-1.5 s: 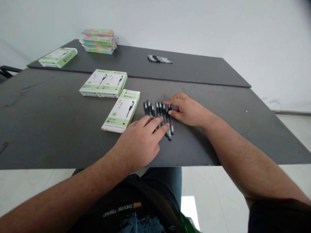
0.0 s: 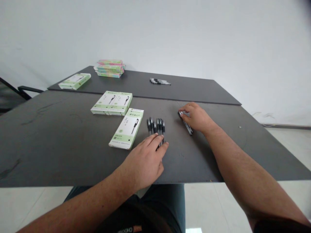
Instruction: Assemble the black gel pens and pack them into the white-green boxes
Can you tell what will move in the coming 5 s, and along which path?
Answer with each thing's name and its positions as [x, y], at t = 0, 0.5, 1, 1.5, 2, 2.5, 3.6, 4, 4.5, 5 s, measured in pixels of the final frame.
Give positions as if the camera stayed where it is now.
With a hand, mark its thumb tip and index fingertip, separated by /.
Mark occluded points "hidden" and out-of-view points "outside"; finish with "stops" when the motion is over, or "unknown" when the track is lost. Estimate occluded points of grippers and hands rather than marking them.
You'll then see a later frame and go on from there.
white-green pen box: [127, 129] [127, 129] [127, 129] [127, 129] [127, 129] [127, 129] [127, 129] [135, 126] [128, 106] [131, 110]
bunch of black gel pens: [156, 130] [158, 128] [166, 126] [161, 103] [165, 105] [163, 114] [159, 119] [158, 121] [159, 119] [161, 118]
left hand: [159, 159]/[167, 144] [165, 143]/[157, 129] [157, 136]/[158, 127] [158, 114]/[159, 107] [155, 118]/[159, 108] [152, 119]/[153, 96] [140, 115]/[136, 105] [141, 132]/[135, 117] [132, 113]/[127, 102] [135, 118]/[130, 105]
right hand: [181, 115]/[177, 112] [182, 111]/[177, 105] [179, 113]/[174, 105] [170, 112]/[165, 102] [153, 100]/[153, 101] [149, 116]/[148, 118] [145, 123]/[146, 127] [144, 128]/[147, 128] [145, 125]/[148, 127] [147, 122]/[150, 126]

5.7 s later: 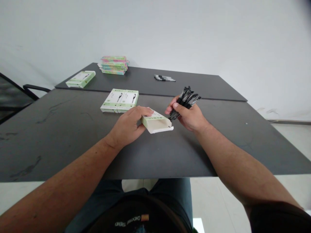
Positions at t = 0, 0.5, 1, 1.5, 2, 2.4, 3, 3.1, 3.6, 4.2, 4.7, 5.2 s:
white-green pen box: [156, 122] [161, 140] [154, 133] [151, 102] [148, 107] [150, 109] [150, 109] [150, 109] [152, 110] stops
bunch of black gel pens: [184, 104] [187, 100] [191, 96] [194, 96] [185, 103] [183, 104] [181, 106] [182, 106] [209, 72] [196, 81] [194, 79] [169, 55]
left hand: [148, 123]/[151, 118] [155, 154]/[154, 136] [152, 149]/[153, 123] [152, 107]/[147, 97] [151, 116]/[149, 101] [152, 118]/[150, 105] [150, 118]/[150, 105] [151, 118]/[151, 105] [153, 118]/[149, 106] [153, 117]/[149, 108] stops
right hand: [171, 104]/[171, 105] [175, 100]/[175, 101] [181, 95]/[180, 97] [186, 92]/[184, 95] [173, 104]/[172, 107] [170, 106]/[170, 110] [168, 109]/[169, 112] [169, 108]/[169, 111] [189, 72]/[189, 78] [177, 81]/[181, 85] [178, 80]/[180, 82] [143, 67]/[147, 72]

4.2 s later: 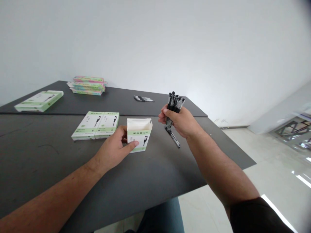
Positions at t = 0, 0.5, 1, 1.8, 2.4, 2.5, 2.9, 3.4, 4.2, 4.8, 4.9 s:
white-green pen box: [139, 136] [140, 136] [141, 137] [144, 138] [144, 140] [143, 141] [144, 135] [144, 135] [130, 159] stops
bunch of black gel pens: [173, 109] [172, 107] [156, 101] [151, 105] [143, 117] [140, 122] [139, 128] [137, 129] hidden hidden hidden
bunch of black gel pens: [144, 99] [144, 99] [144, 99] [144, 99] [144, 99] [144, 99] [144, 99] [144, 99] [144, 99] [141, 102] [141, 106]
left hand: [139, 140]/[133, 131] [139, 141]/[134, 132] [139, 142]/[133, 133] [140, 143]/[136, 134] [140, 144]/[137, 134] [140, 144]/[135, 136] [140, 144]/[136, 134] [140, 144]/[136, 133] [127, 148]/[124, 134] stops
right hand: [159, 109]/[163, 111] [160, 107]/[161, 109] [138, 110]/[137, 108] [136, 115]/[135, 114] [130, 133]/[131, 125] [134, 138]/[130, 122] [169, 103]/[167, 100] [171, 135]/[170, 127] [145, 106]/[145, 96] [139, 105]/[144, 103] [140, 108]/[144, 107]

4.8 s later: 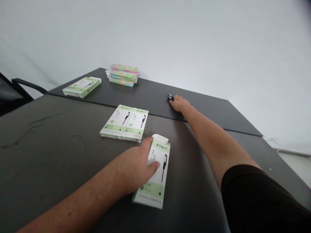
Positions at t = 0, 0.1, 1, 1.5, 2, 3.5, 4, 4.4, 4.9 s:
white-green pen box: [154, 173] [153, 170] [135, 169] stops
bunch of black gel pens: [172, 98] [172, 104] [193, 212] [195, 208] [190, 194] [179, 172] stops
left hand: [152, 161]/[151, 138] [152, 159]/[150, 138] [177, 231]/[178, 197] [191, 228]/[186, 188] [182, 221]/[175, 185] [182, 226]/[179, 191] [182, 222]/[177, 187] [182, 222]/[176, 185] [180, 219]/[175, 183]
right hand: [170, 101]/[174, 99] [171, 106]/[175, 104] [189, 174]/[187, 165] [195, 192]/[188, 176] [192, 197]/[185, 177] [195, 211]/[187, 190] stops

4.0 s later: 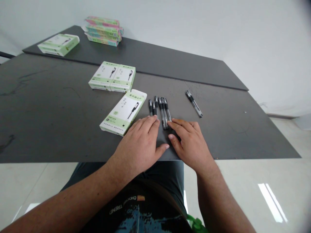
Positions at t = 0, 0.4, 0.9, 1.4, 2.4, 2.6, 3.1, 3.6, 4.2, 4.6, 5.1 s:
bunch of black gel pens: [160, 111] [160, 111] [159, 111] [159, 111] [159, 112] [159, 112] [158, 109] [162, 105] [181, 92] [178, 103] [179, 101]
left hand: [163, 143]/[159, 122] [163, 142]/[159, 121] [162, 141]/[158, 120] [163, 141]/[159, 122] [165, 145]/[162, 121] [160, 140]/[157, 124] [150, 136]/[155, 127] [149, 139]/[154, 133] [152, 114]/[155, 88] [176, 107]/[188, 98] [167, 106]/[181, 83]
right hand: [171, 133]/[167, 124] [171, 134]/[167, 124] [171, 133]/[167, 124] [171, 134]/[166, 124] [174, 131]/[169, 119] [178, 119]/[174, 109] [156, 113]/[164, 104] [165, 114]/[169, 105] [168, 99]/[170, 96] [160, 110]/[160, 107] [165, 106]/[167, 105]

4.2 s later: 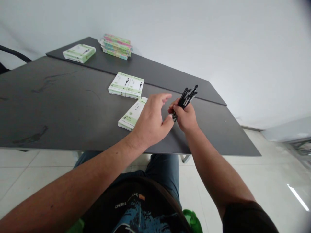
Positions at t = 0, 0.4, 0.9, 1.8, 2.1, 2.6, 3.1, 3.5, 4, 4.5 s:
white-green pen box: [133, 115] [133, 115] [133, 115] [156, 109] [165, 109] [163, 112] [164, 112] [160, 111] [160, 109] [160, 106]
bunch of black gel pens: [185, 102] [183, 109] [184, 108] [209, 92] [246, 59] [227, 65] [203, 76] [177, 89] [165, 94] [157, 98]
left hand: [166, 115]/[172, 98] [181, 112]/[190, 106] [176, 110]/[186, 96] [155, 112]/[150, 105] [162, 116]/[158, 106] [163, 118]/[158, 109] [164, 118]/[161, 108] [161, 115]/[157, 105] unknown
right hand: [173, 106]/[175, 104] [167, 114]/[167, 112] [172, 111]/[173, 110] [199, 85]/[200, 90] [222, 54]/[217, 62] [196, 73]/[189, 77] [178, 82]/[175, 84] [162, 103]/[160, 88] [168, 104]/[161, 97] [164, 111]/[160, 98]

